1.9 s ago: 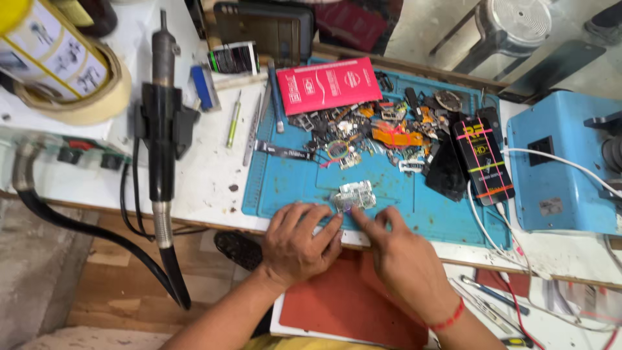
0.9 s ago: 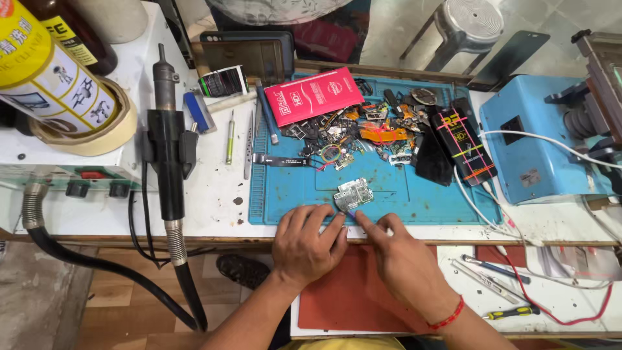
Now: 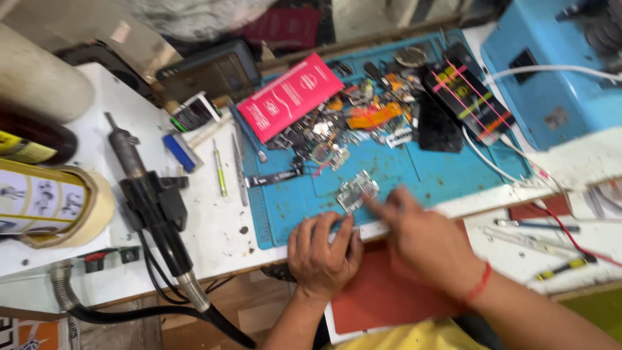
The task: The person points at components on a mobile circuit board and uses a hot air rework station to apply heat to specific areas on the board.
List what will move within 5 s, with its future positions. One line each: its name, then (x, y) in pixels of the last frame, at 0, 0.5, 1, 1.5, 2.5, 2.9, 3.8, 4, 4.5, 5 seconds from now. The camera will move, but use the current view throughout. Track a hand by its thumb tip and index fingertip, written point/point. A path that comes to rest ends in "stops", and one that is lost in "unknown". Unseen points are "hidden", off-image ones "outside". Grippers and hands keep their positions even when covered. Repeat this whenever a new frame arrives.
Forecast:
purple-handled toothbrush: (365, 197) (370, 178) (348, 208) (364, 206) (376, 202) (385, 180) (386, 189) (402, 177) (391, 183) (397, 184)
small phone circuit board: (357, 192) (350, 189) (349, 186) (361, 186) (377, 185) (376, 185) (374, 190) stops
left hand: (354, 229)/(349, 216) (351, 227)/(346, 213) (351, 224)/(346, 212) (356, 214)/(341, 188) (378, 224)/(374, 211) (377, 228)/(375, 213) (372, 229)/(369, 214) (376, 229)/(372, 217) (375, 227)/(373, 216) (379, 220)/(358, 198)
right hand: (395, 233)/(364, 191) (407, 215)/(373, 174) (389, 227)/(351, 200) (404, 240)/(369, 203) (409, 234)/(381, 204) (424, 224)/(389, 189) (420, 222)/(393, 190) (432, 203)/(410, 175) (423, 220)/(398, 185) (425, 216)/(406, 188)

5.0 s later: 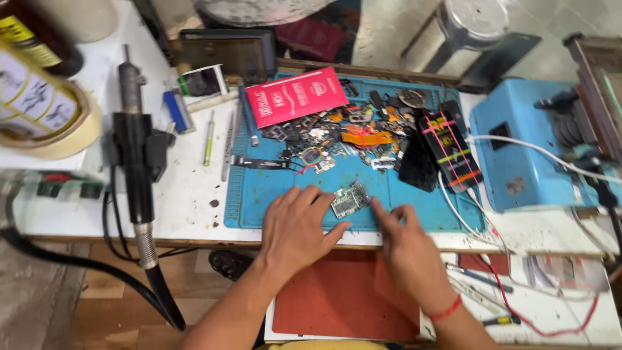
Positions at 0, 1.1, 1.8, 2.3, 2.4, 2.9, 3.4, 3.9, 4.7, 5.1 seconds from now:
purple-handled toothbrush: (368, 197) (361, 203) (356, 205) (357, 199) (365, 190) (364, 197) (351, 204) (341, 207) (340, 194) (324, 212)
left hand: (344, 225)/(330, 200) (345, 227)/(340, 214) (344, 226)/(336, 216) (343, 225)/(336, 214) (341, 227)/(332, 219) (345, 225)/(336, 216) (343, 224)/(336, 214) (340, 223)/(337, 213) (350, 231)/(338, 204) (314, 222)/(321, 230)
right hand: (386, 232)/(375, 203) (386, 240)/(366, 206) (387, 244)/(360, 205) (380, 233)/(361, 201) (383, 223)/(371, 192) (387, 235)/(371, 200) (373, 245)/(357, 208) (367, 242)/(346, 205) (355, 227)/(351, 198) (345, 225)/(344, 189)

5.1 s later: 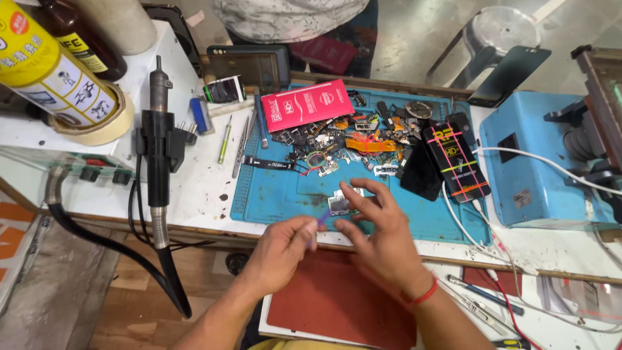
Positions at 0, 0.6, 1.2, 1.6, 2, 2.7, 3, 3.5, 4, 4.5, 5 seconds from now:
purple-handled toothbrush: (322, 220) (334, 207) (314, 209) (334, 226) (316, 218) (310, 206) (327, 210) (317, 202) (323, 211) (324, 220) (322, 213)
left hand: (311, 227)/(318, 237) (307, 235)/(314, 221) (299, 239)/(304, 224) (324, 254)/(326, 239) (301, 248)/(306, 232) (290, 234)/(297, 222) (306, 239)/(313, 223) (295, 227)/(304, 214) (300, 237)/(312, 221) (303, 244)/(314, 227) (305, 239)/(313, 228)
right hand: (338, 230)/(338, 196) (350, 219)/(356, 187) (352, 217)/(356, 188) (354, 219)/(354, 188) (356, 219)/(351, 191) (356, 217)/(352, 189) stops

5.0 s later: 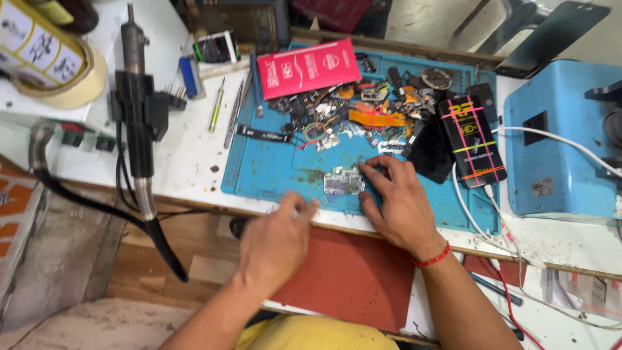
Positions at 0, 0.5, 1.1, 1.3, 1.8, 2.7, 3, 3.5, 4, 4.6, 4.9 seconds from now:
purple-handled toothbrush: (327, 193) (328, 189) (330, 194) (328, 188) (332, 191) (317, 187) (326, 194) (334, 207) (335, 209) (357, 220) (380, 177)
left hand: (307, 220)/(316, 208) (305, 210)/(315, 199) (312, 220)/(321, 205) (308, 212)/(315, 201) (311, 217)/(319, 204) (298, 213)/(306, 201) (305, 220)/(314, 204) (309, 234)/(322, 216) (309, 236)/(320, 218) (341, 242)/(354, 235) (314, 206)/(306, 175)
right hand: (362, 196)/(361, 165) (364, 196)/(362, 165) (362, 199)/(359, 167) (364, 200)/(362, 171) (365, 198)/(363, 169) (366, 204)/(365, 174) (366, 201)/(364, 172) (365, 202)/(363, 171) (364, 200)/(364, 169) (354, 231)/(340, 223) (388, 208)/(387, 174)

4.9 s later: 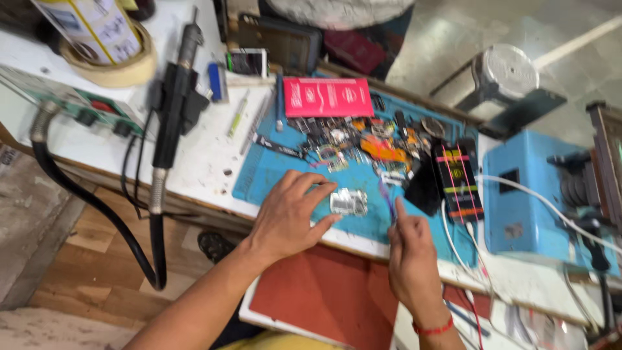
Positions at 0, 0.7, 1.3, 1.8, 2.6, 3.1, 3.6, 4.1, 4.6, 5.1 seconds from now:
purple-handled toothbrush: (390, 202) (357, 210) (362, 210) (358, 213) (370, 205) (360, 217) (351, 203) (365, 215) (353, 213) (360, 213)
small phone circuit board: (348, 201) (357, 202) (359, 203) (359, 204) (352, 203) (360, 206) stops
left hand: (333, 218)/(330, 188) (331, 219)/(332, 205) (333, 220)/(333, 209) (343, 221)/(344, 209) (336, 221)/(339, 209) (343, 225)/(344, 210) (341, 228)/(342, 213) (343, 225)/(344, 210) (343, 231)/(343, 217) (342, 235)/(343, 217)
right hand: (394, 231)/(397, 201) (371, 249)/(357, 214) (379, 244)/(362, 211) (374, 251)/(363, 217) (378, 245)/(373, 207) (374, 254)/(362, 216) (361, 238)/(356, 204) (373, 256)/(367, 217) (369, 261)/(359, 222) (375, 250)/(365, 217)

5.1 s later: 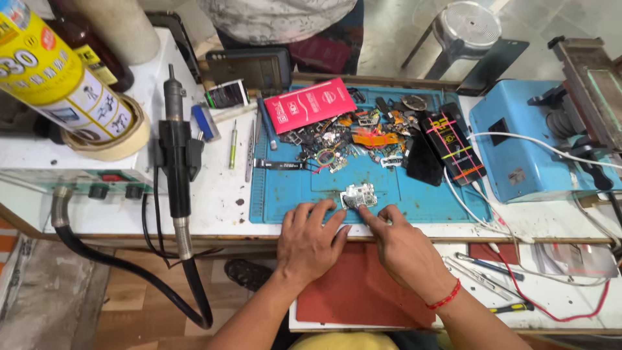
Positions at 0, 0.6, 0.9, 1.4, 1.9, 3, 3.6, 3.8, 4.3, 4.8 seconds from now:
purple-handled toothbrush: (358, 204) (355, 208) (362, 202) (368, 188) (368, 186) (358, 200) (364, 198) (352, 207) (350, 199) (356, 196)
left hand: (347, 230)/(343, 214) outside/(382, 339) outside/(394, 329) (347, 217)/(339, 188) (344, 214)/(336, 190) (346, 209)/(336, 191) (347, 214)/(337, 196) (345, 212)/(333, 195) (344, 215)/(337, 201) (343, 218)/(342, 205)
right hand: (382, 234)/(363, 207) (374, 232)/(358, 209) (383, 229)/(366, 202) (392, 216)/(375, 188) (385, 211)/(373, 187) (384, 226)/(362, 200) (388, 226)/(368, 197) (375, 243)/(357, 209) (381, 227)/(352, 197) (377, 235)/(358, 199)

